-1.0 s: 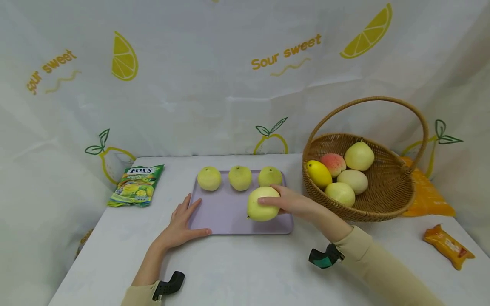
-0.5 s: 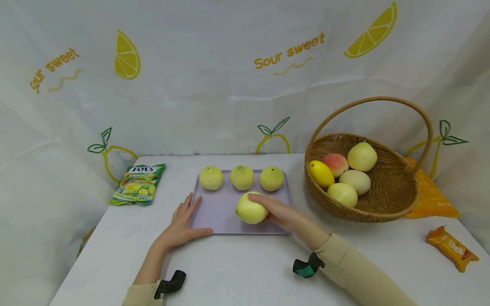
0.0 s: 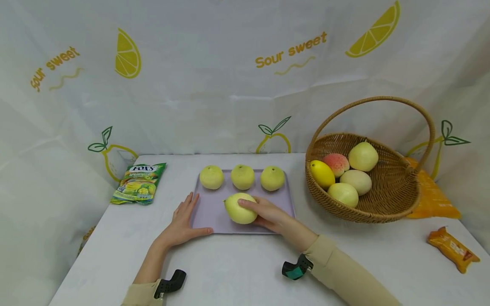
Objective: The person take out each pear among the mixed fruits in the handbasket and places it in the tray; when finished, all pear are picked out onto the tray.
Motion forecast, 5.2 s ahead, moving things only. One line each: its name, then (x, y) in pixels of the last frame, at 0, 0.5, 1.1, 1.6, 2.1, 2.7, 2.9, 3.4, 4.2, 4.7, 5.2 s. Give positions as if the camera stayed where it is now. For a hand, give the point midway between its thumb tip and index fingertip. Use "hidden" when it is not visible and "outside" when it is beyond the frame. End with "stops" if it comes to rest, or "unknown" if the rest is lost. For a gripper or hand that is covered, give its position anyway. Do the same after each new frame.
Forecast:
pale yellow pear: (240, 208) (229, 210) (210, 210) (205, 210) stops
right hand: (243, 203) (229, 207) (214, 205) (209, 205) (216, 205) (252, 203) (266, 202) (292, 199) (329, 185) (339, 181) (346, 189)

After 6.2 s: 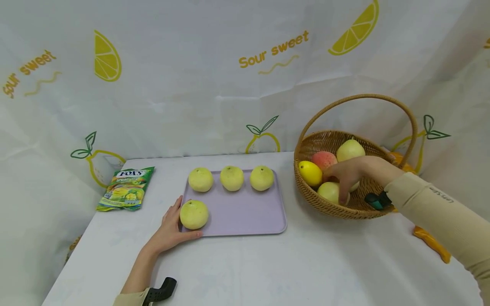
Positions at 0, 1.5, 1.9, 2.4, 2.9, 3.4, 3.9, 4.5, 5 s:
pale yellow pear: (332, 194) (335, 172) (330, 165) (318, 160) (293, 167) (269, 184) (259, 201) (242, 212) (234, 213)
right hand: (338, 196) (342, 172) (338, 164) (328, 158) (301, 165) (278, 182) (267, 198) (249, 210) (242, 213)

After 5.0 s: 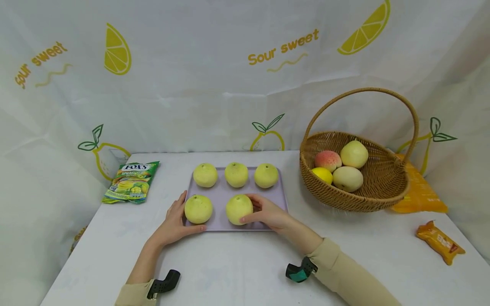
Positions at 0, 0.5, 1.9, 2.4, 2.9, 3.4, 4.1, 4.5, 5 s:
right hand: (246, 209) (242, 210) (269, 201) (294, 197) (318, 182) (340, 150) (357, 133) (364, 143) (362, 152)

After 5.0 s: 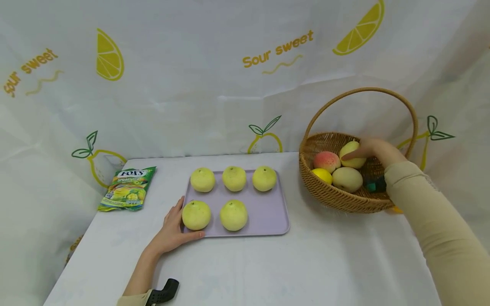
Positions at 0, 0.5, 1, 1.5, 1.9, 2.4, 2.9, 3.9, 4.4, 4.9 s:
pale yellow pear with stem: (353, 155) (353, 152) (352, 150) (349, 158) (345, 166) (333, 172) (316, 177) (282, 204) (275, 211) (272, 212)
right hand: (360, 152) (359, 149) (358, 149) (356, 157) (351, 165) (341, 169) (323, 176) (289, 206) (281, 211) (277, 213)

